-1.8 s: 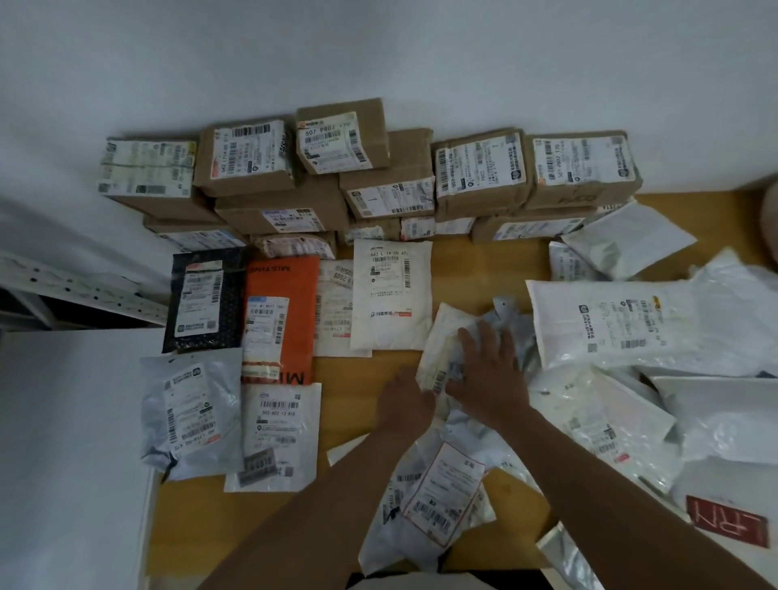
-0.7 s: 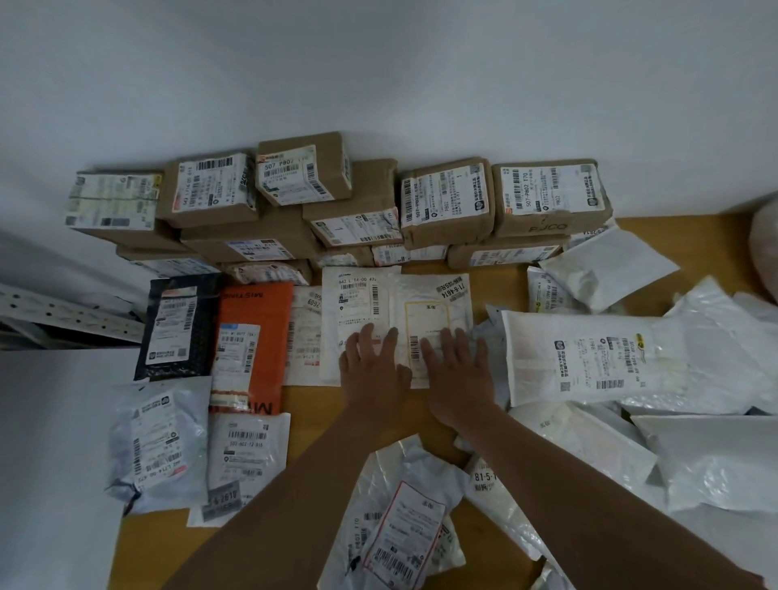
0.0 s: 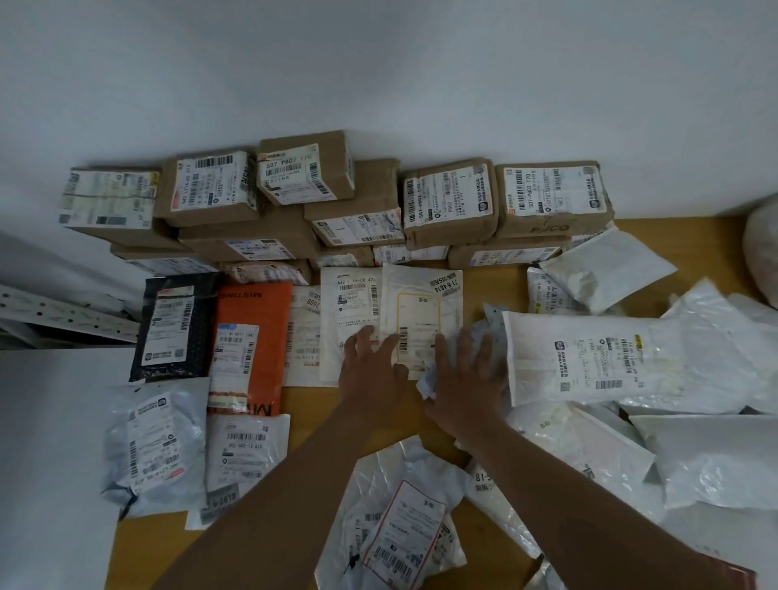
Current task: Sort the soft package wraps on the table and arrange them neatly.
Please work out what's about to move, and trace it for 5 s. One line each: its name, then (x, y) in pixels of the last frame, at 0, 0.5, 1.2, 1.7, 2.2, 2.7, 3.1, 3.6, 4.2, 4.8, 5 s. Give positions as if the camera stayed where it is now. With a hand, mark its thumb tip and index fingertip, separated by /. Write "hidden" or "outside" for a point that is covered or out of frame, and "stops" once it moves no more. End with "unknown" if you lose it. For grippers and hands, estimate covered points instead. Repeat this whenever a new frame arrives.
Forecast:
blue-gray plastic mailer: (486, 335) (459, 320) (426, 315) (461, 304) (472, 313) (475, 315) (480, 326) stops
gray mailer with red-bordered label: (407, 530) (407, 530) (407, 530) (407, 530) (407, 530) (407, 530) (416, 544) (401, 473) (399, 486) (385, 520) (385, 520)
white mailer marked 2002: (359, 517) (359, 517) (359, 517) (359, 517) (359, 517) (359, 517) (359, 517) (352, 479) (345, 482) (327, 464) (332, 457)
long white mailer with yellow tag: (593, 359) (593, 359) (593, 359) (593, 359) (593, 359) (608, 357) (612, 347) stops
left hand: (399, 361)/(394, 331) (408, 344)/(390, 318) (422, 332)/(393, 302) (459, 329)/(467, 297) (420, 349)/(417, 314) (506, 364)/(495, 336) (415, 417)/(404, 399) (393, 553)/(361, 491) (306, 513)/(313, 468) (278, 500)/(277, 461) (279, 504)/(278, 461)
right hand: (421, 387)/(442, 330) (486, 345)/(481, 334) (456, 341)/(482, 310) (428, 373)/(467, 315) (441, 341)/(475, 311) (542, 371)/(589, 331) (437, 505)/(450, 457) (414, 485)/(394, 438) (395, 492)/(421, 438) (314, 523)/(339, 455) (324, 507)/(345, 443)

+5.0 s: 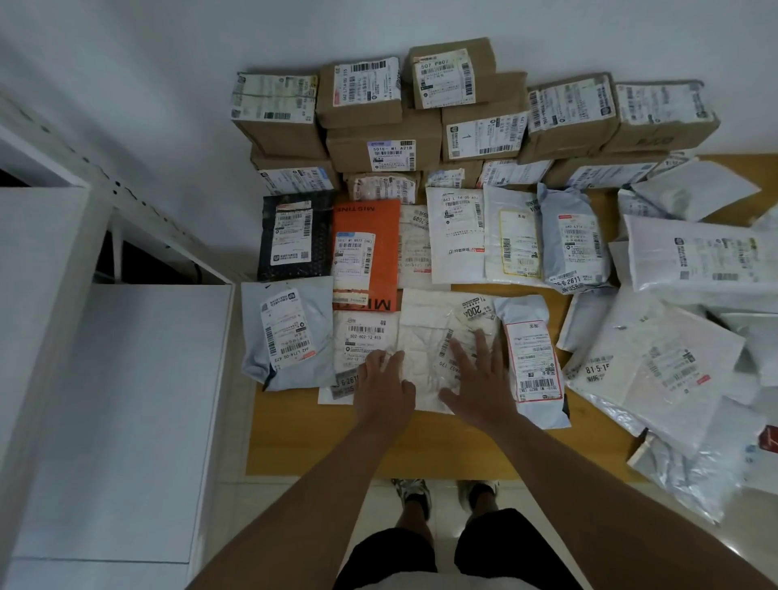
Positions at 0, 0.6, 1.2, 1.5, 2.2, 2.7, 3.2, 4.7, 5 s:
gray mailer with red-bordered label: (532, 360) (532, 360) (532, 360) (532, 360) (532, 360) (532, 360) (532, 360) (486, 337) (487, 344)
white mailer marked 2002: (442, 349) (454, 357) (459, 362) (458, 364) (440, 355) (430, 349) stops
left hand: (405, 379)/(397, 349) (407, 378)/(387, 347) (408, 375)/(382, 344) (393, 366)/(375, 345) (390, 362)/(375, 348) (393, 365)/(377, 346) (397, 366)/(378, 342) (408, 374)/(389, 337) (411, 369)/(390, 334)
right hand: (439, 389)/(455, 337) (419, 397)/(433, 335) (414, 403)/(419, 318) (415, 405)/(417, 325) (393, 367)/(414, 330) (409, 378)/(433, 316) (396, 372)/(426, 315) (460, 342)/(486, 310) (499, 350)/(513, 331)

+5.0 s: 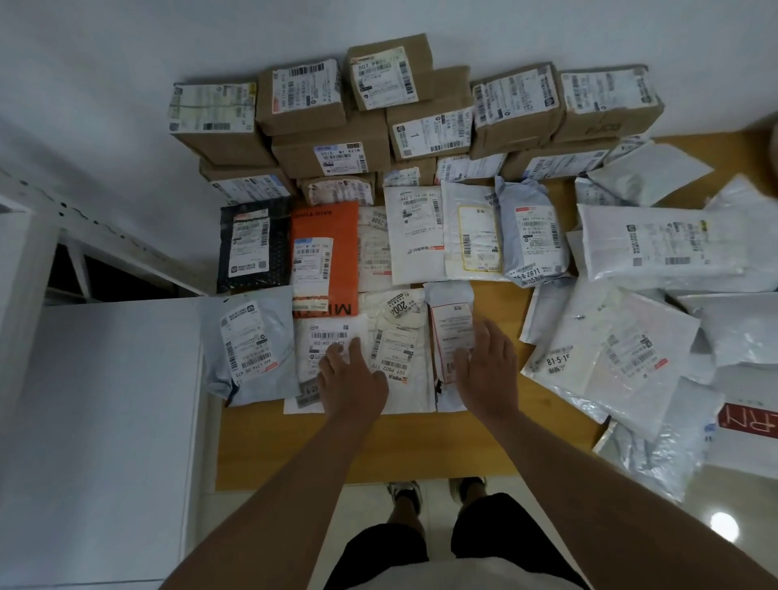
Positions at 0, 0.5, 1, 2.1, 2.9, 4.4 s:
large pinkish-white flat mailer: (622, 352) (621, 347) (619, 345) (601, 347) (605, 351) (571, 363)
puffy white mailer: (733, 326) (733, 326) (733, 326) (707, 322) (717, 172) (717, 172)
glossy white bubble mailer: (669, 440) (669, 440) (669, 440) (669, 440) (669, 440) (709, 426)
left hand: (375, 373)/(354, 339) (530, 367)/(519, 341) (578, 348)/(554, 360) (711, 426)/(712, 372) (680, 306)/(640, 268) (532, 320)/(517, 328)
right hand: (460, 348)/(475, 327) (544, 392)/(603, 334) (585, 415)/(584, 374) (747, 385)/(769, 318) outside (672, 389)/(666, 345)

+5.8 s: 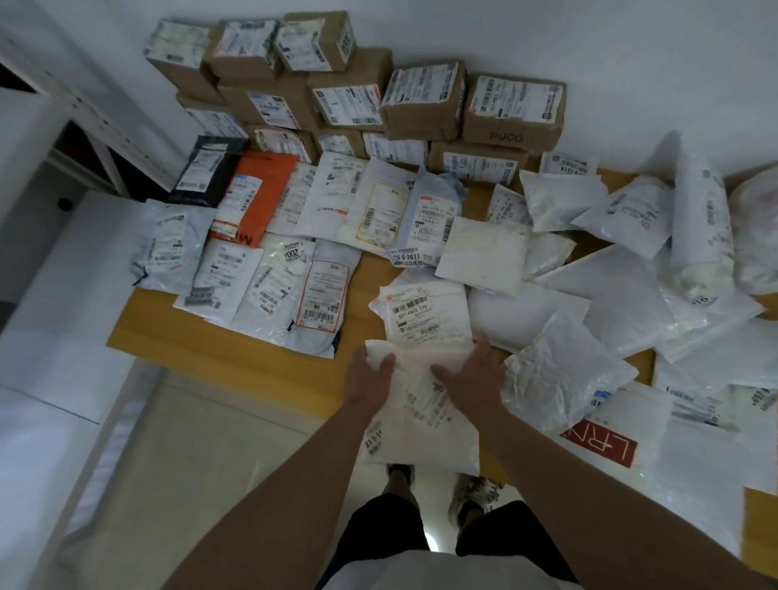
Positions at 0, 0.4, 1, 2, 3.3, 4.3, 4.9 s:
large pinkish-white flat mailer: (422, 408) (443, 391) (518, 324) (504, 319) stops
white mailer marked 3004: (425, 314) (399, 304) (387, 299) (397, 352) (402, 333) (402, 333) (403, 325)
small white mailer with blue tag: (407, 282) (407, 282) (407, 282) (402, 255) (155, 333) (138, 319) (141, 321)
left hand: (393, 354)/(370, 347) (380, 336)/(400, 343) (365, 323)/(359, 317) (367, 366)/(369, 355) (136, 329)/(141, 314) (117, 305)/(97, 291) (337, 317)/(343, 299)
right hand: (430, 366)/(478, 337) (452, 332)/(449, 311) (538, 254)/(532, 227) (431, 266)/(418, 271) (185, 351)/(185, 342) (164, 322)/(181, 320) (363, 379)/(406, 352)

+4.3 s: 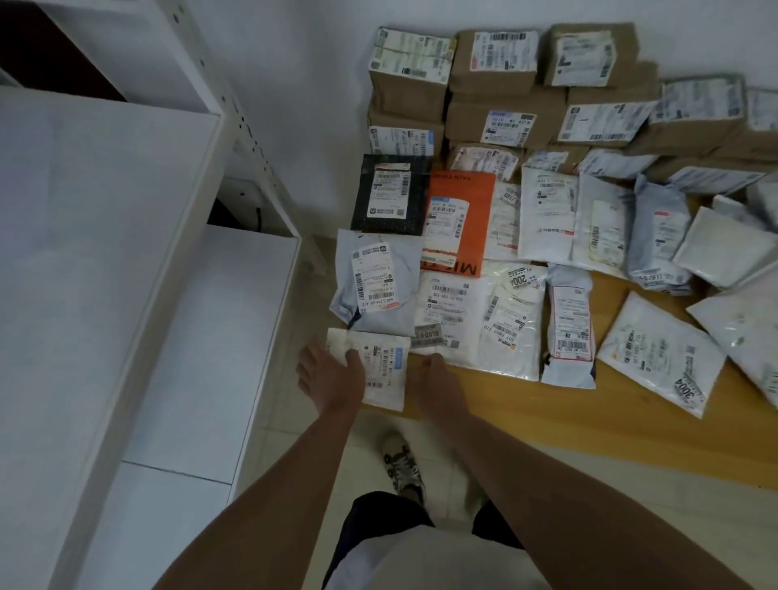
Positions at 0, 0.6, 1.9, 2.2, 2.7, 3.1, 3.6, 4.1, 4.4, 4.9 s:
white mailer marked 3004: (661, 354) (656, 346) (633, 339) (624, 335) (612, 325) (625, 323) stops
square cream mailer with blue tag: (723, 248) (723, 248) (723, 248) (723, 248) (723, 248) (723, 248) (721, 253) outside (759, 303) (740, 325)
cream mailer marked 3011: outside outside outside outside outside outside outside outside outside (776, 262)
left hand: (349, 355)/(314, 341) (626, 346)/(614, 326) (591, 323)/(572, 280) (583, 318)/(570, 279) (580, 318)/(568, 281) (638, 309)/(626, 268) (743, 258)/(682, 260) (771, 262)/outside (729, 322)/(749, 306) (768, 348)/(713, 318)
right hand: (414, 369)/(419, 364) (642, 408)/(662, 373) (616, 388)/(612, 341) (605, 371)/(605, 314) (586, 354)/(598, 299) (703, 335)/(720, 304) (735, 300)/outside outside outside (764, 277)/outside

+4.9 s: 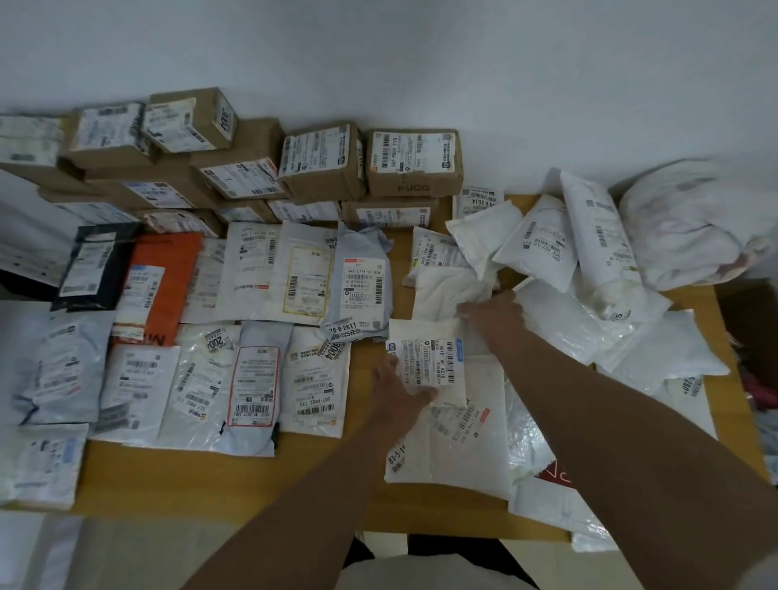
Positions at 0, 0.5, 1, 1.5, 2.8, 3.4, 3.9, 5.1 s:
square cream mailer with blue tag: (428, 361) (432, 361) (401, 354) (397, 377) (246, 484) (110, 481) (69, 498) (98, 488)
cream mailer marked 3011: (450, 294) (437, 317) (442, 330) (437, 351) (328, 414) (147, 460) (142, 476) (181, 493)
left hand: (435, 388)/(399, 358) (434, 381)/(410, 360) (416, 341)/(391, 335) (418, 382)/(404, 364) (216, 495)/(214, 498) (60, 486)/(72, 474) (77, 488)/(81, 461) (127, 518)/(124, 464)
right hand: (454, 308)/(499, 300) (472, 341)/(463, 313) (446, 348)/(482, 318) (428, 426)/(482, 394) (364, 433)/(388, 403) (207, 474)/(211, 444) (201, 487)/(216, 451) (180, 546)/(202, 471)

